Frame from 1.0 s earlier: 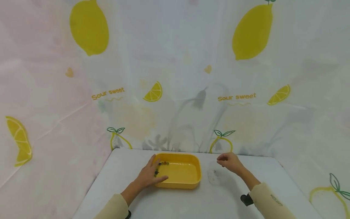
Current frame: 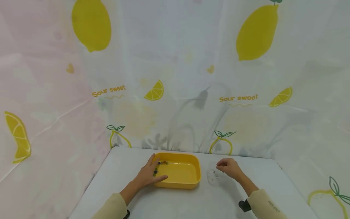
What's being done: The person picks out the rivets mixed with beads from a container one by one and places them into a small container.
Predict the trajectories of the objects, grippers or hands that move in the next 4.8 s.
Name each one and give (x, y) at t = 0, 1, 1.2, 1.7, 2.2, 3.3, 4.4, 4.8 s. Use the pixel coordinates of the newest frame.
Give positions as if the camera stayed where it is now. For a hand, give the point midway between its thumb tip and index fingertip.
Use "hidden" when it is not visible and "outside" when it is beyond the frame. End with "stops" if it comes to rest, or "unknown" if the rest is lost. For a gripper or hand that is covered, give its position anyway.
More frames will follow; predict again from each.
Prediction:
right hand: (214, 168) (213, 169) (213, 169) (217, 163) (234, 159) (237, 161) (196, 154) (184, 156)

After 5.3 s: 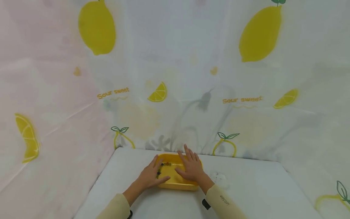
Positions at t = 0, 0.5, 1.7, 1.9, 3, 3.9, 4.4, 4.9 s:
left hand: (163, 168) (161, 169) (157, 167) stops
right hand: (174, 160) (166, 164) (157, 175) (156, 175) (160, 173) (159, 171) (160, 168) (160, 167)

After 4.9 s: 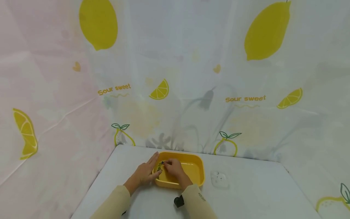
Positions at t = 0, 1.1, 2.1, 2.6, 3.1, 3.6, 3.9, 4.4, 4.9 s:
small silver rivet: hidden (162, 168) (181, 160) (189, 158) (200, 158) (209, 159) (215, 160) (223, 164) (225, 167)
right hand: (161, 165) (159, 167) (178, 159) (186, 159) (198, 159) (207, 159) (213, 162) (220, 166) (222, 168)

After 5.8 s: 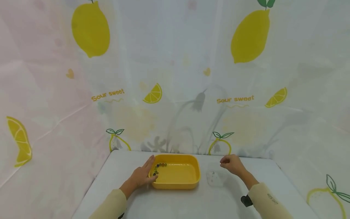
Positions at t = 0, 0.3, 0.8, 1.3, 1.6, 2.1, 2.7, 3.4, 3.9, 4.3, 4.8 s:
right hand: (218, 165) (217, 167) (217, 168) (217, 168) (216, 168) (214, 170) (215, 164) (229, 158) (229, 159) (225, 157) (212, 156)

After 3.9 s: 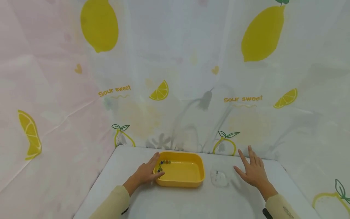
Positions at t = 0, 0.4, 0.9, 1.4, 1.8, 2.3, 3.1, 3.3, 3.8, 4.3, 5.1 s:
right hand: (234, 159) (231, 157) (217, 155) (204, 154) (192, 157) unknown

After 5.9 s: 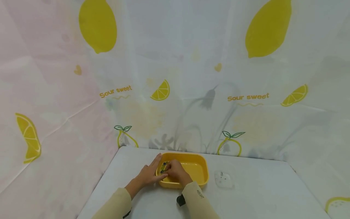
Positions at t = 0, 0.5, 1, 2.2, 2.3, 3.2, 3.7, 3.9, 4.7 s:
small silver rivet: hidden hidden hidden hidden hidden (175, 175) (179, 174) (179, 172) (191, 164)
right hand: (161, 174) (162, 174) (162, 175) (163, 174) (164, 174) (173, 174) (177, 175) (177, 174) (188, 165)

